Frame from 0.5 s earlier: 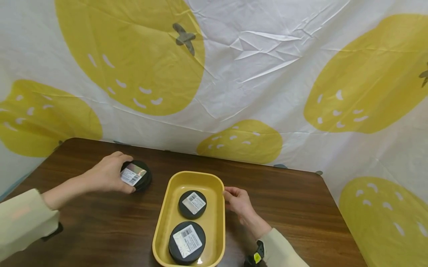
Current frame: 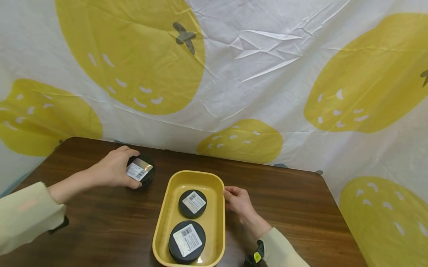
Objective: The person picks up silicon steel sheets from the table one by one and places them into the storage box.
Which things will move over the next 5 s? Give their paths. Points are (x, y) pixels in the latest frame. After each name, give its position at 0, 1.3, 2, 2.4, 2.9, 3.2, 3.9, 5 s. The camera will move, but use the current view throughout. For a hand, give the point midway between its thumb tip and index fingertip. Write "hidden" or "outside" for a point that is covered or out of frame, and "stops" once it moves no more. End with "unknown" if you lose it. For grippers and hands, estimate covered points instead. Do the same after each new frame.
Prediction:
black round disc with white label: (140, 169) (158, 167) (170, 171) (178, 174) (185, 178) (188, 181) (194, 189) (196, 198)
left hand: (143, 167) (160, 164) (170, 167) (178, 170) (184, 175) (187, 178) (192, 186) (194, 194)

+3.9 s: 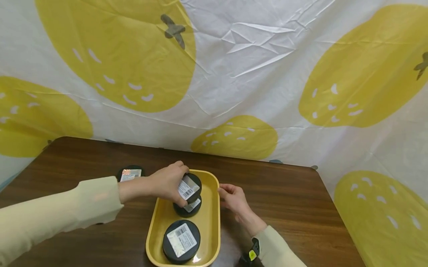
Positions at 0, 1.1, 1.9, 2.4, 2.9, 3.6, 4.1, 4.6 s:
black round disc with white label: (188, 188) (190, 197) (189, 199) stops
left hand: (186, 185) (189, 193) (187, 196) (188, 197) (189, 194) (184, 184) (180, 182) (175, 180)

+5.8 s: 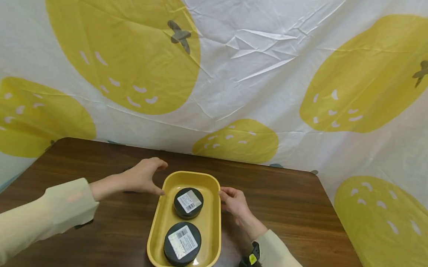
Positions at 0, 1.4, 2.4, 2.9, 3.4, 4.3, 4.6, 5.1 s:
left hand: (166, 176) (152, 175) (146, 175) (143, 175) (139, 176) stops

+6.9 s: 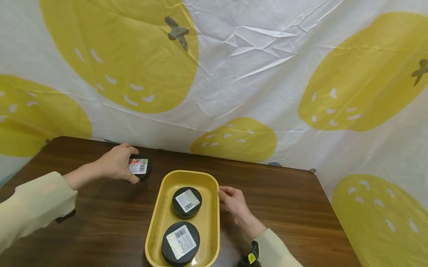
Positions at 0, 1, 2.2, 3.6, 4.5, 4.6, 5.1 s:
black round disc with shiny label: (138, 167) (146, 165) (157, 166) (170, 170) stops
left hand: (142, 165) (149, 163) (159, 163) (171, 167) stops

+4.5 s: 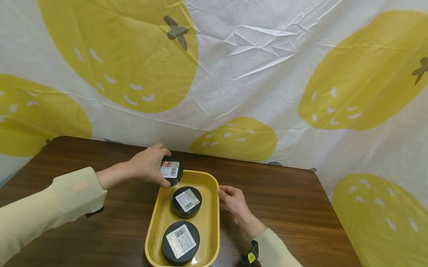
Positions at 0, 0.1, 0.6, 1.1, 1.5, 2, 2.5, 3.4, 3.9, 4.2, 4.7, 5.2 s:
black round disc with shiny label: (169, 170) (169, 170) (169, 172) (169, 172) (174, 174) (177, 176) (182, 180) (189, 187) (190, 191) (190, 193) stops
left hand: (170, 168) (170, 168) (170, 170) (170, 170) (174, 171) (177, 173) (182, 176) (188, 183) (189, 188) (190, 189) stops

